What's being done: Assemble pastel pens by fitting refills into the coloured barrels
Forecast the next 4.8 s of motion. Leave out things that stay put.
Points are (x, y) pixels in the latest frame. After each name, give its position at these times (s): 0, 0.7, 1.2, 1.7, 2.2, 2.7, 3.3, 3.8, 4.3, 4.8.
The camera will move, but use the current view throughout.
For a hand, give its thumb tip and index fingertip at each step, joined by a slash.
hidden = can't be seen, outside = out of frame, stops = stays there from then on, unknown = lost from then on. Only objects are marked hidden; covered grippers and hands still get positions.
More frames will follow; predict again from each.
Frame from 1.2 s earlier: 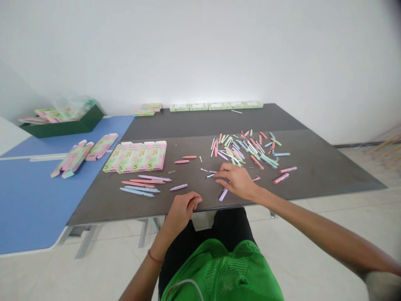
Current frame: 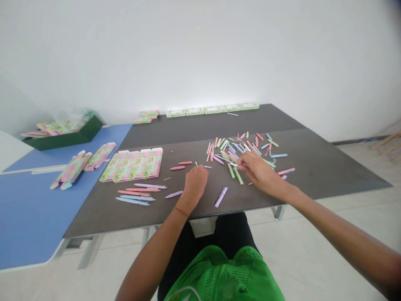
white pen refill: (233, 164) (232, 178) (225, 187) (225, 188) (223, 189) (222, 191) (214, 197) (197, 199) (192, 202) (192, 202)
small purple pen plunger: (208, 166) (208, 166) (208, 166) (208, 166) (208, 166) (208, 166) (208, 166) (206, 167) (208, 170) (204, 195)
left hand: (204, 174)/(205, 178) (205, 175)/(207, 171) (211, 186)/(211, 184) (209, 187)/(210, 185) (208, 188)/(209, 186) (208, 190)/(209, 188) (208, 199)/(211, 197) (186, 207)/(189, 205) (187, 202)/(190, 194) (205, 197)/(210, 194)
right hand: (241, 166)/(239, 170) (236, 181)/(230, 181) (233, 192)/(223, 192) (233, 192)/(222, 193) (231, 192)/(221, 194) (231, 193)/(222, 196) (220, 196)/(214, 197) (208, 168)/(211, 168) (211, 170)/(210, 172) (204, 197)/(206, 197)

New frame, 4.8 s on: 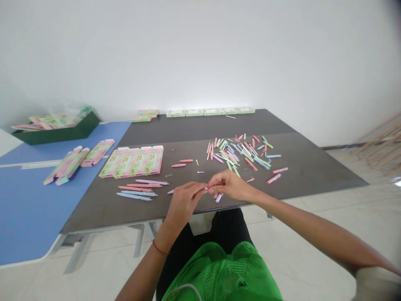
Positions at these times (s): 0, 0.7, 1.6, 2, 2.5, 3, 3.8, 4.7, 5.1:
purple upper pen barrel with clip: (219, 197) (220, 192) (217, 202) (217, 200) (216, 201) (222, 186) (225, 187) (218, 185) (218, 185)
small purple pen plunger: (207, 189) (201, 202) (211, 208) hidden hidden hidden hidden hidden hidden
left hand: (207, 191)/(212, 189) (200, 207)/(205, 206) (208, 214)/(214, 214) (213, 208)/(217, 201) (205, 208)/(207, 197) (186, 200)/(188, 193) (186, 192)/(186, 194) (176, 194)/(180, 188) (174, 191)/(177, 191)
right hand: (207, 191)/(208, 191) (224, 195)/(217, 194) (222, 203)/(211, 201) (221, 201)/(211, 199) (221, 202)/(210, 199) (223, 188)/(219, 186) (224, 186)/(221, 189) (210, 195)/(204, 188) (190, 200)/(189, 200)

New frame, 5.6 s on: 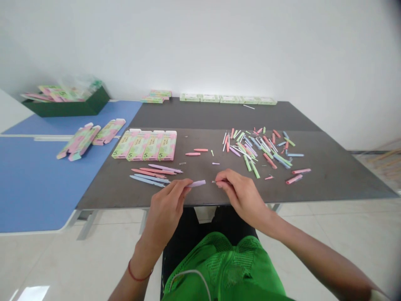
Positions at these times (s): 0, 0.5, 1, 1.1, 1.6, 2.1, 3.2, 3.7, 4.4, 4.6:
white pen refill: (216, 181) (216, 186) (218, 188) (220, 188) (227, 189) (225, 191) (227, 191) (226, 192) stops
purple tapered pen barrel: (197, 184) (207, 190) (207, 193) stops
left hand: (189, 190)/(193, 185) (196, 195)/(201, 189) (200, 195)/(206, 191) (201, 194)/(206, 191) (210, 196)/(214, 193) (212, 195)/(215, 192) (210, 196)/(215, 195) (213, 198)/(215, 194) (209, 197)/(212, 194) (208, 197)/(211, 193)
right hand: (218, 183)/(215, 186) (220, 189)/(216, 192) (218, 191)/(217, 189) (218, 192)/(214, 185) (211, 176)/(213, 181) (211, 166)/(212, 181) (210, 172)/(211, 184) (211, 175)/(210, 183) stops

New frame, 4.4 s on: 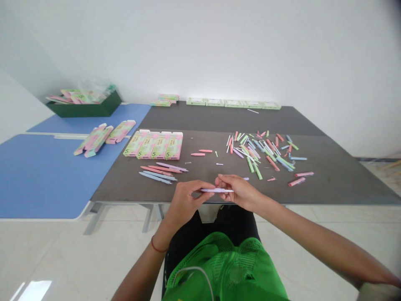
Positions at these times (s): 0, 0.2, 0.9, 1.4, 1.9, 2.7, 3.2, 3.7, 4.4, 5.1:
white pen refill: (229, 191) (229, 192) (230, 194) (221, 187) (223, 182) (235, 192) (244, 190) (262, 190) (285, 190) (293, 170)
purple tapered pen barrel: (213, 191) (212, 190) (214, 193) (209, 187) (201, 183) (201, 182) (201, 182) (201, 182) (201, 182) hidden
purple tapered pen barrel: (239, 153) (239, 153) (239, 153) (239, 153) (239, 153) (239, 153) (239, 153) (239, 153) (248, 160) (267, 173)
left hand: (214, 194)/(216, 191) (213, 193)/(215, 190) (218, 196)/(220, 194) (211, 190)/(214, 187) (204, 185)/(205, 183) (234, 193)/(234, 195) (241, 191)/(246, 191) (274, 215)/(270, 206) (241, 158)/(238, 152) (257, 173)/(262, 172)
right hand: (216, 175)/(216, 185) (216, 176)/(216, 186) (216, 175)/(215, 184) (219, 186)/(217, 189) (226, 182)/(223, 184) (237, 191)/(235, 196) (244, 188)/(240, 194) (263, 207)/(258, 206) (289, 193)/(282, 195) (298, 175)/(291, 173)

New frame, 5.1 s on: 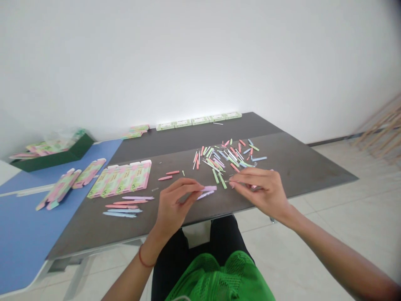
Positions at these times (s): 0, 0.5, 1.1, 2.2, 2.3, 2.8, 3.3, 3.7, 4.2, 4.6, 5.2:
white pen refill: (228, 181) (206, 194) (201, 196) (193, 203) (193, 204) hidden hidden hidden hidden hidden (197, 203)
purple tapered pen barrel: (209, 189) (195, 197) (188, 201) (180, 206) (180, 207) (181, 208) (182, 208) (182, 208) (182, 209) (182, 209) (180, 206)
left hand: (200, 192)/(203, 189) (186, 202)/(191, 199) (187, 206)/(187, 202) (181, 208)/(182, 204) (182, 209)/(183, 205) (183, 210)/(184, 206) (184, 210)/(185, 207) (184, 211)/(185, 206) (184, 210)/(185, 206) (183, 210)/(185, 207) (180, 208)/(180, 204)
right hand: (232, 185)/(228, 184) (210, 197)/(204, 198) (201, 199)/(192, 190) (183, 193)/(187, 207) (183, 193)/(187, 208) (183, 194)/(189, 210) (183, 195)/(189, 211) (183, 195)/(189, 210) (183, 196)/(190, 210) (183, 195)/(190, 210) (188, 193)/(191, 204)

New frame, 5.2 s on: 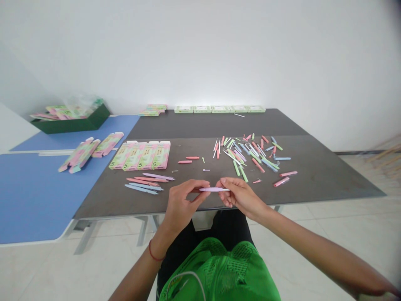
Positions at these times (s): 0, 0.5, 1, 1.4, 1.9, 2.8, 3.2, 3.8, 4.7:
white pen refill: (226, 190) (225, 188) (226, 186) (220, 190) (222, 191) (229, 186) (234, 193) hidden hidden
purple tapered pen barrel: (211, 190) (209, 188) (200, 186) (205, 187) (207, 185) (190, 172) stops
left hand: (209, 192)/(209, 188) (207, 192)/(207, 187) (198, 190)/(196, 184) (202, 191)/(204, 187) (201, 188)/(207, 183) (220, 186)/(223, 179) (233, 194)/(234, 196) (241, 202)/(239, 202) (242, 205)/(245, 206)
right hand: (220, 178)/(218, 190) (222, 180)/(221, 186) (228, 179)/(226, 184) (224, 189)/(221, 190) (227, 191)/(224, 193) (233, 189)/(229, 188) (234, 194)/(231, 196) (240, 200)/(237, 201) (247, 206)/(243, 206)

